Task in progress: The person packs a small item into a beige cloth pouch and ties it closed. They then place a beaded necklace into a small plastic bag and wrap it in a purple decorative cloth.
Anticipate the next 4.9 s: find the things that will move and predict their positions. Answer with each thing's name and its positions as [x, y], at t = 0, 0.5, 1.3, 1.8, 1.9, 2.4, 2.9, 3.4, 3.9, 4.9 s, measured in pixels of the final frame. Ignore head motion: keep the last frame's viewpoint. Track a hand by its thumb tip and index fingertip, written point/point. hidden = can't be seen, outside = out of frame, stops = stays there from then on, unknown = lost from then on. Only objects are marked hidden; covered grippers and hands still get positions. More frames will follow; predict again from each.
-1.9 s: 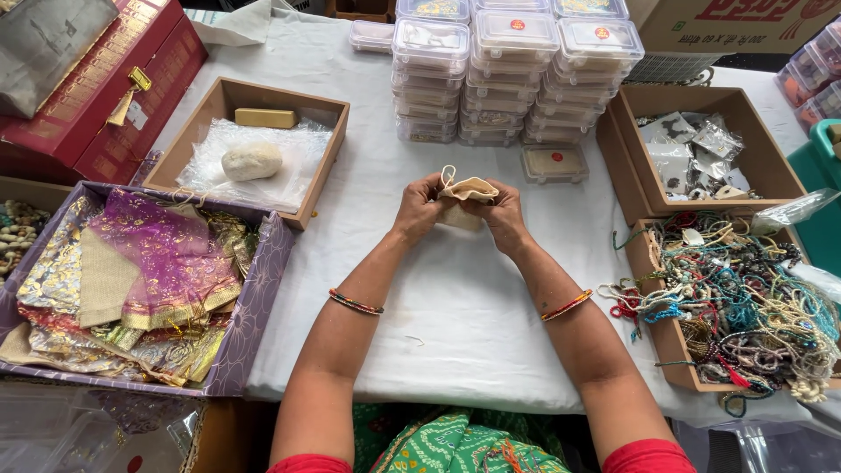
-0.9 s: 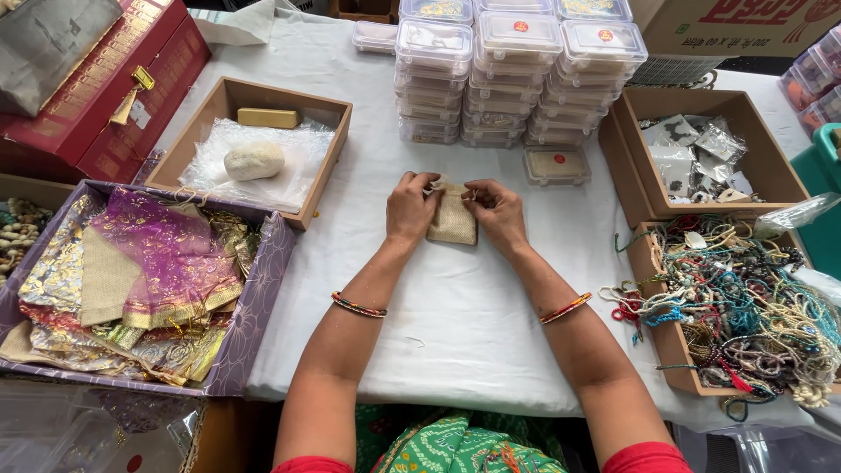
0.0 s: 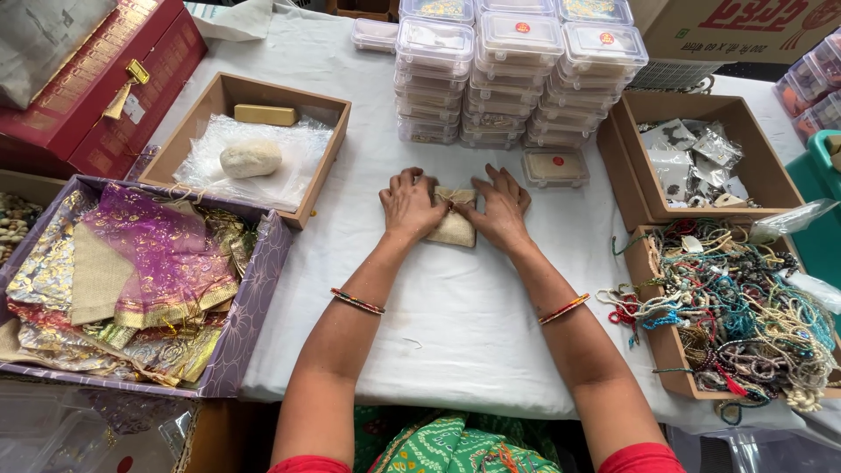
beige cloth drawstring pouch: [453, 218] [453, 217] [456, 213] [458, 210] [462, 204] [456, 215] [454, 209] [457, 202] [460, 193] [472, 177]
left hand: [445, 206]/[435, 182] [453, 200]/[444, 172] [454, 198]/[455, 184] [456, 197]/[459, 178] [454, 194]/[457, 180] [435, 205]/[450, 199] [439, 199]/[447, 199] [456, 192]/[455, 179] [456, 197]/[454, 183] [462, 197]/[453, 150]
right hand: [458, 209]/[477, 175] [460, 201]/[470, 197] [470, 194]/[472, 180] [466, 198]/[467, 192] [470, 195]/[471, 186] [465, 203]/[464, 195] [466, 208]/[459, 197] [466, 199]/[465, 183] [467, 200]/[466, 175] [488, 181]/[488, 169]

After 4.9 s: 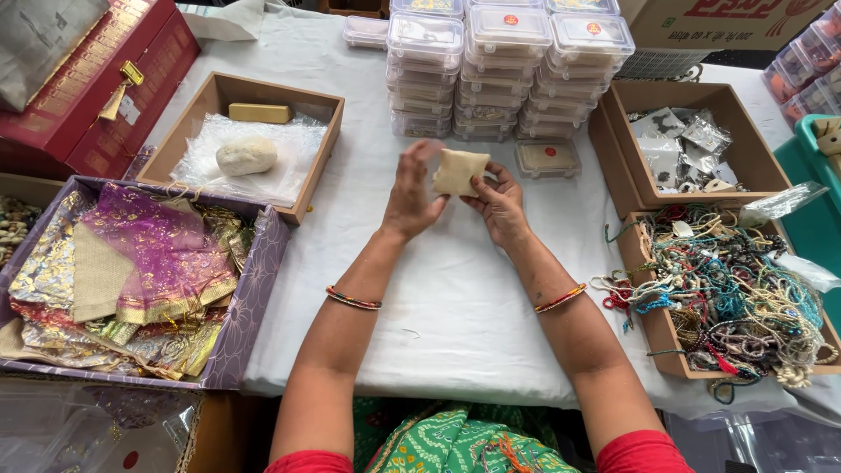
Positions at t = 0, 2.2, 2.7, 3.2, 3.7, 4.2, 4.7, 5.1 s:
beige cloth drawstring pouch: [460, 173] [458, 175] [459, 176] [459, 181] [468, 181] [485, 166] [483, 165] [439, 194]
small clear plastic box with hinged lid: hidden hidden hidden [82, 258] [424, 203] [430, 194] [436, 180] [439, 193]
right hand: [476, 177]/[476, 165] [467, 170]/[461, 167] [466, 172]/[461, 169] [465, 175]/[461, 172] [469, 171]/[464, 165] [493, 163]/[492, 158] [494, 170]/[505, 154] [448, 188]/[457, 162]

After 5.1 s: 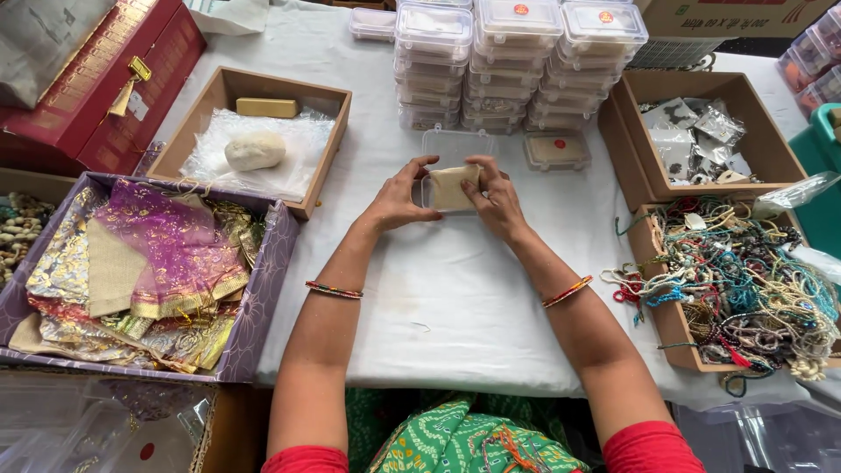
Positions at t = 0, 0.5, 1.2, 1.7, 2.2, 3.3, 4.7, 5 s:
small clear plastic box with hinged lid: [453, 187] [453, 194] [445, 196] [451, 185] [449, 180] [438, 184] outside outside
left hand: [440, 222]/[435, 158] [443, 220]/[442, 187] [437, 222]/[435, 182] [430, 180]/[430, 163] [433, 187]/[429, 165] [444, 194]/[432, 153] [427, 187]/[418, 181] [429, 187]/[420, 180]
right hand: [463, 182]/[472, 156] [457, 192]/[464, 186] [454, 224]/[449, 189] [450, 203]/[475, 146] [462, 193]/[481, 147] [453, 195]/[456, 177] outside [419, 50]/[403, 30]

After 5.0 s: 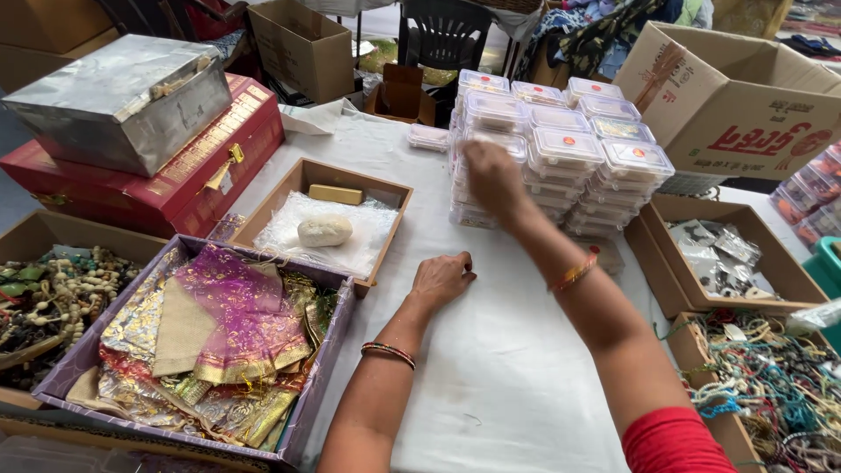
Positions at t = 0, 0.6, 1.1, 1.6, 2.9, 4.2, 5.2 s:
black beaded necklace: hidden hidden hidden hidden [481, 301] [540, 283] [518, 280]
left hand: [475, 276]/[465, 268] [471, 276]/[466, 270] [461, 276]/[457, 269] [458, 274]/[455, 270] [442, 261]/[437, 255] [479, 272]/[472, 271] [509, 279]/[513, 289]
right hand: [478, 161]/[467, 145] [577, 309]/[584, 284] [813, 336]/[809, 319] [785, 330]/[767, 310] [531, 271]/[535, 229] [490, 304]/[500, 256] [523, 271]/[526, 271]

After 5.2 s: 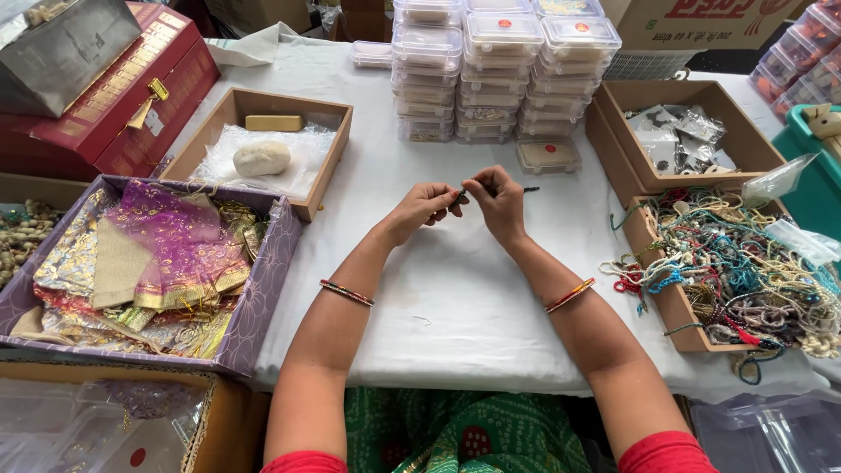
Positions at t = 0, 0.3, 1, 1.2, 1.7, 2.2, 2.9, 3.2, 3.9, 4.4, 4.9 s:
black beaded necklace: [465, 192] [462, 180] [451, 184] [443, 175] [444, 183] [429, 182] [450, 185] [433, 177] [448, 198] [444, 193] [453, 194]
left hand: [455, 190]/[462, 202] [455, 175]/[470, 179] [444, 181]/[456, 186] [439, 173]/[450, 169] [437, 176]/[447, 172] [428, 176]/[435, 170] [444, 183]/[457, 182] [432, 175]/[440, 173] [451, 204]/[451, 203] [437, 195]/[442, 193] [444, 197]/[445, 191]
right hand: [468, 181]/[473, 181] [468, 184]/[458, 197] [463, 180]/[458, 185] [446, 199]/[447, 201] [450, 197]/[466, 174] [428, 215]/[434, 213] [459, 189]/[455, 194] [441, 204]/[443, 190] [458, 190]/[454, 192] [450, 202]/[455, 193] [459, 200]/[460, 190]

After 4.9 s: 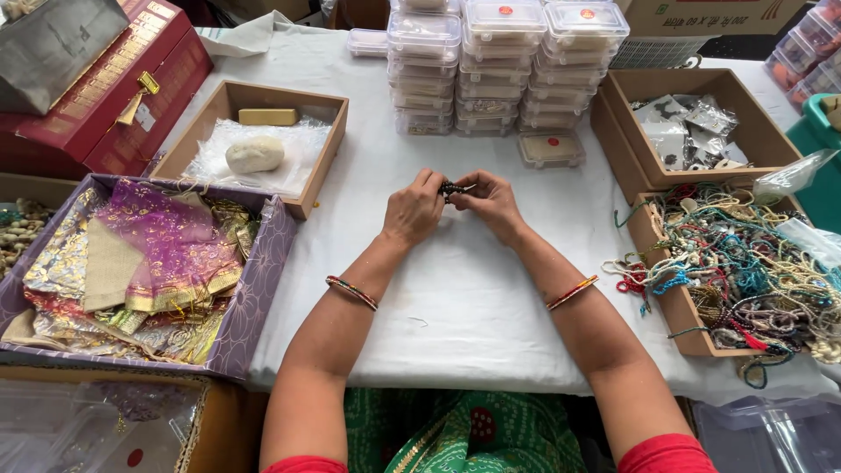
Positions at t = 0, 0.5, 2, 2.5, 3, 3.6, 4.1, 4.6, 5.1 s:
black beaded necklace: [449, 189] [446, 195] [444, 192] [445, 187] [443, 187] [445, 190] [445, 183] [443, 183] [426, 184]
right hand: [456, 195]/[456, 185] [456, 195]/[451, 187] [452, 193]/[447, 189] [455, 194]/[456, 182] [453, 194]/[455, 185] [457, 189]/[457, 182] [454, 189]/[455, 181] [451, 187]/[450, 170] [441, 180]/[437, 178]

